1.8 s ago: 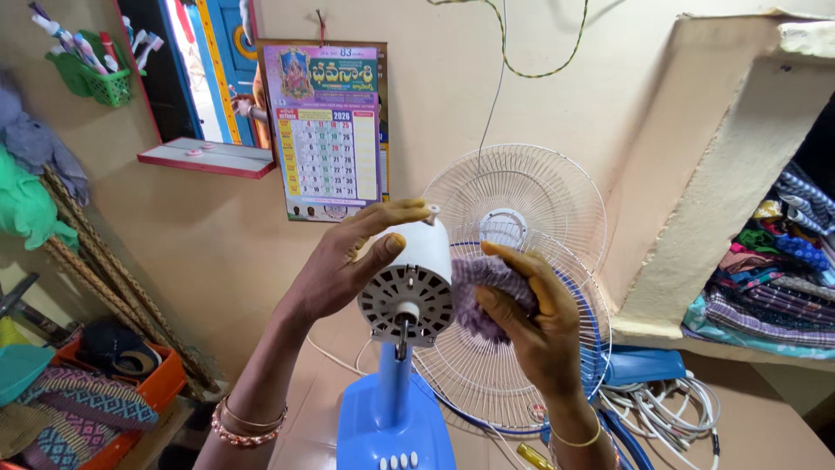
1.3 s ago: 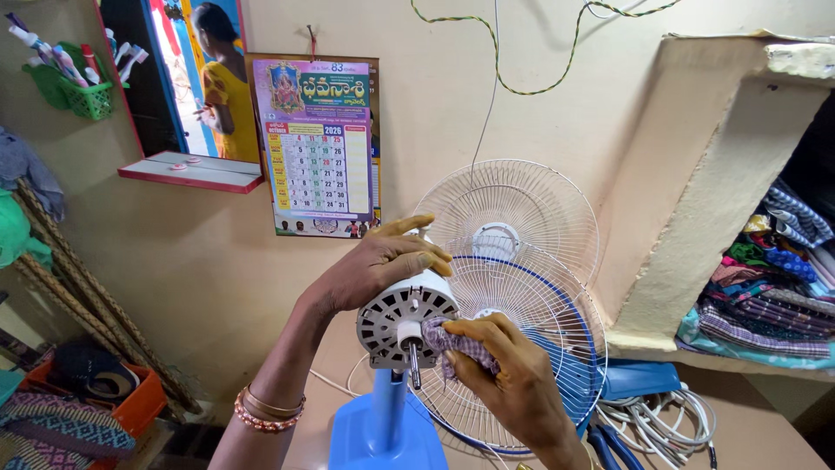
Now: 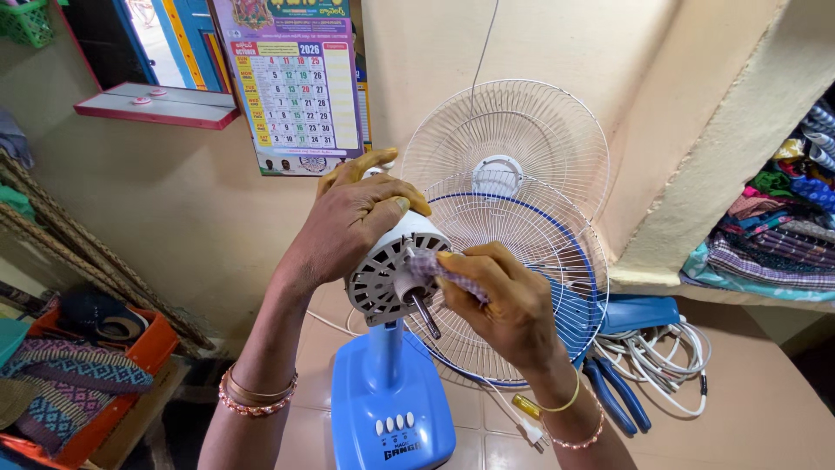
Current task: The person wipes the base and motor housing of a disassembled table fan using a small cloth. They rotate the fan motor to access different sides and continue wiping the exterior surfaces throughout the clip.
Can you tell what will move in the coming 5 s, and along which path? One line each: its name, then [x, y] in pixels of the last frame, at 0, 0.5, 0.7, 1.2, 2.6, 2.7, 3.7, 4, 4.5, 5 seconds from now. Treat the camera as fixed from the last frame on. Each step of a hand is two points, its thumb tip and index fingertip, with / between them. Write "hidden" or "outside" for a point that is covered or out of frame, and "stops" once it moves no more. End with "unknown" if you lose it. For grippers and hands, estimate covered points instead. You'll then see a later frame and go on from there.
purple checked cloth: [441, 270] [446, 292] [444, 264] [437, 278] [434, 298] [440, 314] [433, 334] [433, 342] [430, 343] [412, 335]
right hand: [435, 282]/[441, 258] [439, 279]/[447, 257] [441, 262]/[449, 243] [438, 283]/[435, 259] [440, 302]/[447, 286] [441, 308]/[444, 290] [432, 322]/[436, 308] [431, 334]/[431, 317] [425, 337]/[429, 323] [412, 334]/[423, 330]

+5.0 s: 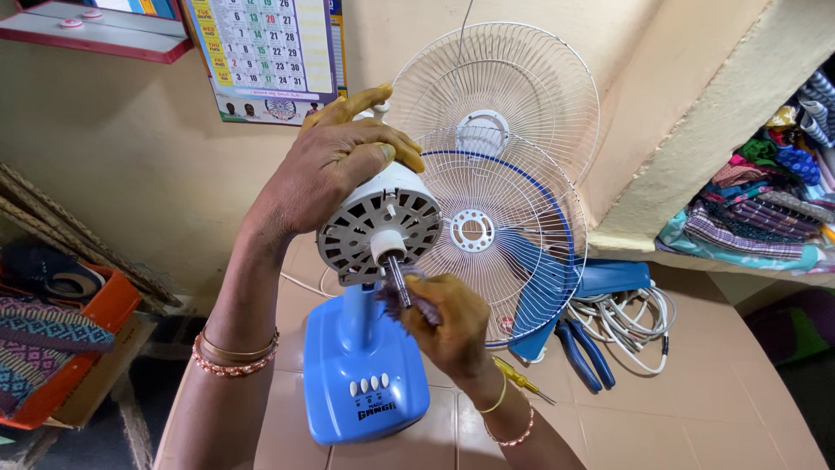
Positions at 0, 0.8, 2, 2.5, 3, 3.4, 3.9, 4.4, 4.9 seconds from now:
purple checked cloth: [402, 298] [359, 295] [416, 324] [426, 270] [439, 266] [408, 225] [423, 262] [438, 183] [461, 242]
right hand: [401, 297]/[413, 292] [355, 311]/[367, 304] [416, 298]/[422, 274] [416, 273]/[427, 254] [445, 253]/[439, 235] [418, 251]/[401, 230] [423, 241]/[419, 217] [452, 205]/[436, 185] [464, 230]/[465, 213]

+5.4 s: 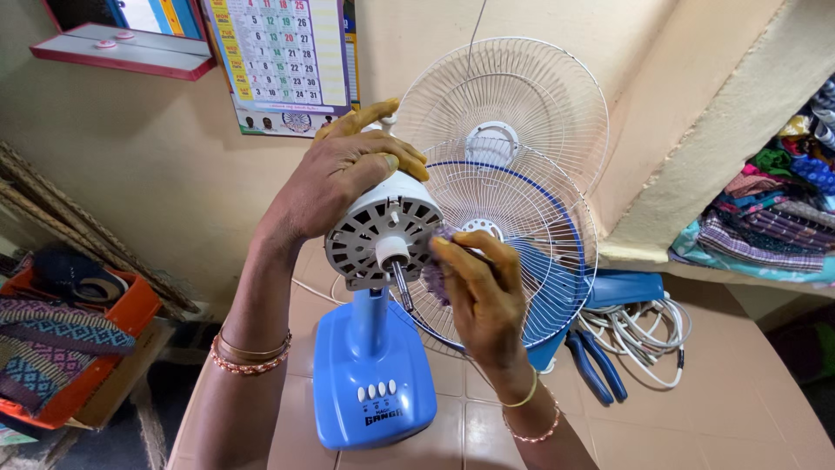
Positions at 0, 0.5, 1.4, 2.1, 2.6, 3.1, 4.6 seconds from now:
purple checked cloth: [441, 261] [414, 289] [417, 314] [404, 338] [408, 324] [406, 338] [399, 342]
left hand: [382, 165]/[415, 173] [382, 164]/[416, 168] [345, 177]/[358, 159] [385, 282]/[380, 274] [381, 269]/[367, 267] [375, 269]/[366, 264] [371, 263]/[362, 263]
right hand: [440, 265]/[442, 246] [420, 290]/[418, 264] [417, 289]/[416, 265] [399, 309]/[403, 278] [400, 298]/[409, 261] [393, 311]/[406, 267] [387, 313]/[399, 261]

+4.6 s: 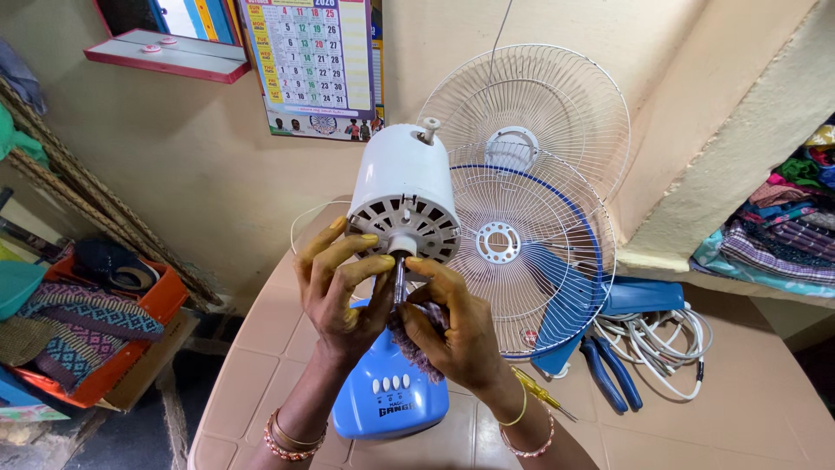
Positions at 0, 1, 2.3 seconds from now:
purple checked cloth: [415, 337] [431, 328] [452, 290]
left hand: [390, 261]/[383, 260] [401, 267]/[390, 257] [420, 277]/[385, 261]
right hand: [404, 309]/[418, 259] [417, 294]/[423, 241] [443, 250]/[458, 210]

